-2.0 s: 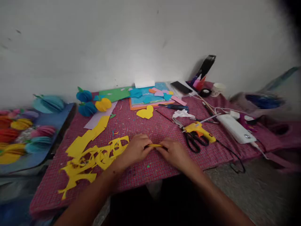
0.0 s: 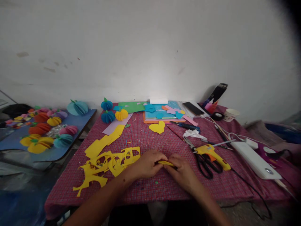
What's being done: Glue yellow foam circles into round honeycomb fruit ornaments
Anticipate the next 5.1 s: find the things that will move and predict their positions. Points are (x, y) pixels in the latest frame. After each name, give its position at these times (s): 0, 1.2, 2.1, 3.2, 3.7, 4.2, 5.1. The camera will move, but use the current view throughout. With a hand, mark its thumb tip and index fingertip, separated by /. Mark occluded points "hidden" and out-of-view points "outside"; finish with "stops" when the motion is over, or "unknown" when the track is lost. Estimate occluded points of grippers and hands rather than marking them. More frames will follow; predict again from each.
stack of glued yellow foam circles: (166, 163) (163, 160) (165, 161) (164, 158) stops
yellow foam circle: hidden hidden hidden hidden hidden (155, 126) (157, 141)
left hand: (164, 165)/(168, 164) (162, 162)/(166, 160) (162, 159)/(163, 162) (160, 157)/(164, 155) (156, 135)/(158, 134) (153, 129)/(156, 123) (155, 140)/(155, 138)
right hand: (166, 164)/(164, 168) (168, 164)/(168, 169) (169, 163)/(168, 168) (172, 161)/(169, 154) (171, 160)/(168, 160) (170, 161)/(167, 161) (217, 158)/(212, 154)

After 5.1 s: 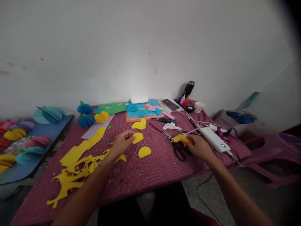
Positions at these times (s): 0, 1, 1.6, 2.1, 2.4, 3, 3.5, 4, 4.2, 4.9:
yellow hot glue gun: (182, 139) (168, 142) (157, 146) (157, 146) (157, 146) (154, 148) (155, 145) (158, 143) (159, 143) (163, 144)
left hand: (135, 137)/(136, 135) (140, 159)/(145, 148) (138, 154)/(145, 147) (138, 155)/(145, 148) stops
right hand: (188, 143)/(184, 140) (165, 150)/(166, 149) (160, 152)/(157, 151) (158, 152)/(155, 151) (161, 153)/(157, 152) (158, 154)/(157, 155) (158, 151)/(154, 150) (160, 150)/(157, 148) (161, 150)/(158, 149) (165, 151)/(162, 148)

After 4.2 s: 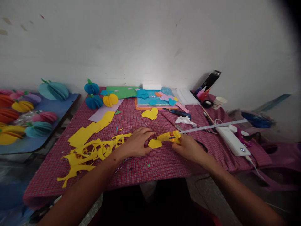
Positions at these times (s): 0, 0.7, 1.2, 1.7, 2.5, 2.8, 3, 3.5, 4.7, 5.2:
yellow hot glue gun: (171, 137) (176, 138) (186, 139) (195, 138) (197, 138) (198, 138) (197, 138) (197, 138) (195, 139) (186, 141)
left hand: (150, 148)/(157, 136) (150, 148)/(156, 138) (149, 148)/(154, 141) (151, 148)/(157, 141) (152, 148)/(156, 148) (152, 150)/(155, 149) (151, 151)/(154, 149) (152, 150)/(154, 151) (150, 150)/(158, 141) (151, 150)/(157, 140)
right hand: (174, 144)/(171, 143) (179, 146)/(174, 143) (187, 149)/(186, 150) (190, 147)/(193, 151) (193, 147)/(195, 151) (193, 147)/(195, 151) (193, 147)/(195, 151) (192, 147)/(195, 151) (191, 148)/(192, 151) (187, 149)/(184, 148)

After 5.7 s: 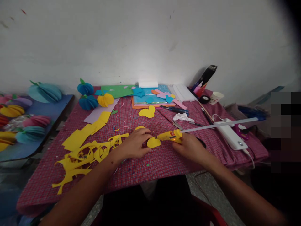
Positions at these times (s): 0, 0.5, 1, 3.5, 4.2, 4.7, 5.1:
yellow hot glue gun: (172, 136) (167, 137) (167, 136) (175, 137) (177, 138) (177, 139) (176, 141)
right hand: (175, 142)/(172, 141) (170, 144)/(171, 144) (170, 143)/(170, 143) (178, 143)/(179, 144) (181, 145)/(183, 146) (181, 145)/(183, 147) (180, 147)/(182, 148)

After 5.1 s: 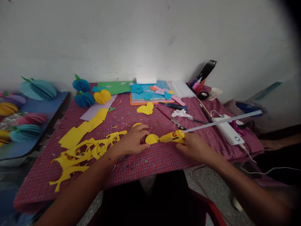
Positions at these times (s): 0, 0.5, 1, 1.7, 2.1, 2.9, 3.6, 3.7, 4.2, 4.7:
yellow hot glue gun: (174, 137) (168, 139) (164, 139) (163, 135) (163, 135) (162, 136) (165, 133) (166, 133) (163, 135) (165, 133)
right hand: (178, 143)/(180, 144) (173, 144)/(177, 147) (168, 145)/(171, 146) (167, 140)/(171, 141) (166, 141)/(170, 142) (166, 141)/(169, 143) (170, 138)/(172, 141) stops

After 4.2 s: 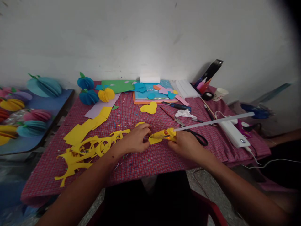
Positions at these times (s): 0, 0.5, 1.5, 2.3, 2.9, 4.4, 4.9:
yellow foam circle: (141, 124) (141, 124) (141, 124) (141, 124) (141, 124) (152, 131) (155, 137)
yellow hot glue gun: (166, 134) (168, 133) (178, 135) (199, 130) (196, 130) (198, 131) (198, 131)
left hand: (148, 142)/(152, 137) (148, 142)/(152, 138) (148, 142)/(151, 139) (148, 142)/(152, 138) (129, 133)/(130, 131) (149, 131)/(146, 135) (152, 134)/(149, 138)
right hand: (170, 140)/(173, 141) (172, 139)/(175, 142) (182, 142)/(183, 144) (198, 134)/(198, 137) (200, 132)/(199, 131) (157, 131)/(159, 135) (161, 135)/(162, 141)

